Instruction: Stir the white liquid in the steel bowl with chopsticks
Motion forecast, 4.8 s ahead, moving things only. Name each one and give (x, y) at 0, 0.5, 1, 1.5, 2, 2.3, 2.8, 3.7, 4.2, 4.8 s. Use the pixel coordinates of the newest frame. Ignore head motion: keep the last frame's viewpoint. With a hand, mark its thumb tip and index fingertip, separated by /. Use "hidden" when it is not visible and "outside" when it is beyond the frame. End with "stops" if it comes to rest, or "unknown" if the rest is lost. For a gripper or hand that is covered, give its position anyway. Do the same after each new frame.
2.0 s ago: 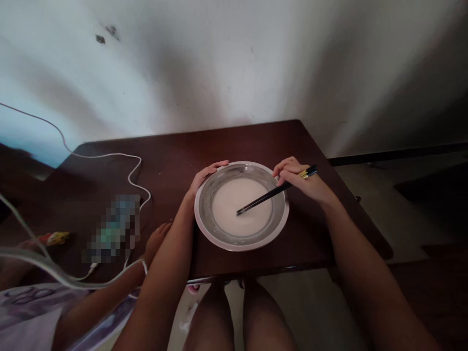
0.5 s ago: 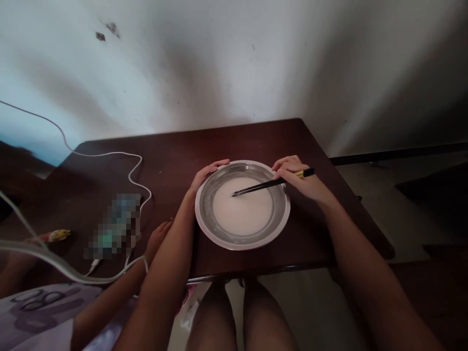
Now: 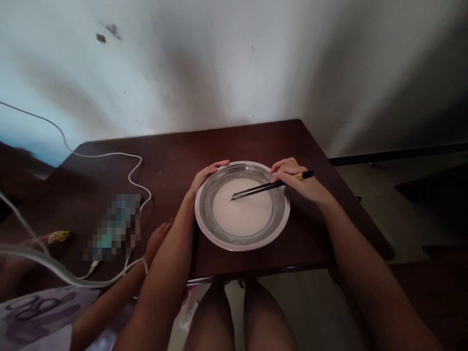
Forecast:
pair of black chopsticks with gold bands: (273, 185) (274, 190) (284, 188) (281, 179) (273, 185) (286, 186) (288, 181) (276, 181) stops
right hand: (273, 174)/(272, 186) (274, 177)/(273, 189) (282, 168)/(282, 187) (282, 165)/(280, 181) (274, 174)/(272, 185) (285, 167)/(285, 184) (288, 163)/(286, 180) (276, 169)/(275, 181) stops

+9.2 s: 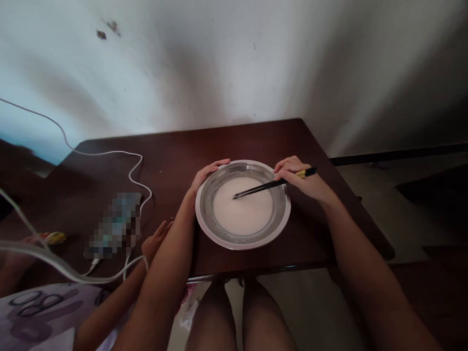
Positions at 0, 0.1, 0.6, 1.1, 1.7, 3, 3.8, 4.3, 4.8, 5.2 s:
pair of black chopsticks with gold bands: (276, 183) (281, 179) (277, 181) (275, 183) (283, 179) (286, 183) (276, 181) (276, 181) (274, 185) (280, 185)
right hand: (275, 172)/(275, 183) (281, 166)/(280, 179) (278, 170)/(276, 181) (277, 172)/(274, 183) (285, 164)/(282, 178) (286, 164)/(286, 182) (278, 170)/(276, 181) (278, 170)/(275, 182) (275, 173)/(274, 184) (281, 168)/(280, 182)

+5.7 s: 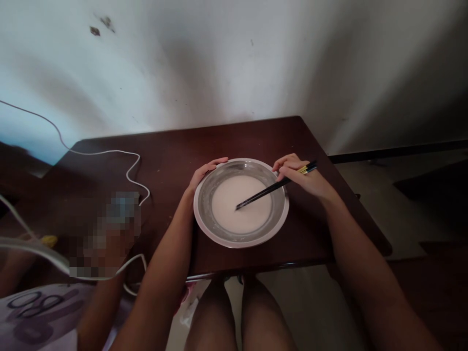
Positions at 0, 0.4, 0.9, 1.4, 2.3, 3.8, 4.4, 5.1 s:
pair of black chopsticks with gold bands: (277, 185) (287, 182) (286, 182) (285, 183) (283, 177) (279, 178) (285, 177) (277, 187)
right hand: (277, 170)/(276, 184) (286, 162)/(285, 181) (285, 162)/(284, 180) (284, 163)/(283, 181) (285, 161)/(283, 177) (281, 164)/(279, 178) (287, 161)/(283, 176) (276, 173)/(275, 187)

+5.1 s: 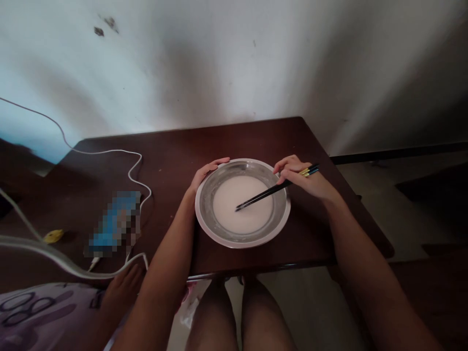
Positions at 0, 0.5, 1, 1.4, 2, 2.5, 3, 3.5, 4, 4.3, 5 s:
pair of black chopsticks with gold bands: (279, 187) (280, 189) (283, 187) (286, 179) (287, 183) (286, 183) (282, 184) (281, 186) (277, 192) (281, 186) (275, 197)
left hand: (219, 166)/(227, 160) (219, 166)/(227, 160) (219, 166)/(226, 160) (219, 166)/(227, 160) (219, 166)/(227, 160) (218, 165)/(227, 161) (213, 159)/(225, 160) (221, 167)/(229, 170) (220, 168)/(228, 173) (221, 169)/(228, 173) (220, 169)/(225, 176)
right hand: (277, 174)/(276, 187) (279, 173)/(279, 188) (282, 169)/(281, 185) (286, 161)/(284, 178) (285, 164)/(284, 181) (286, 164)/(284, 181) (283, 167)/(280, 182) (281, 169)/(280, 185) (278, 174)/(278, 190) (280, 170)/(280, 187) (274, 179)/(277, 194)

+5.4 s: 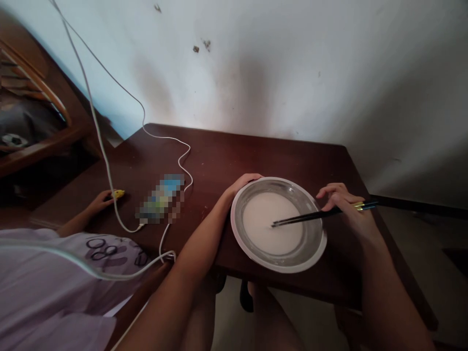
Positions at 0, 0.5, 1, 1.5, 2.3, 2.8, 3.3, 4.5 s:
pair of black chopsticks with gold bands: (324, 214) (320, 209) (318, 212) (320, 211) (310, 209) (317, 207) (324, 209) (310, 207)
right hand: (327, 194)/(321, 213) (326, 196)/(321, 213) (321, 197)/(315, 212) (323, 193)/(318, 210) (313, 198)/(310, 209) (321, 196)/(318, 210) (325, 192)/(320, 209) (313, 196)/(310, 206)

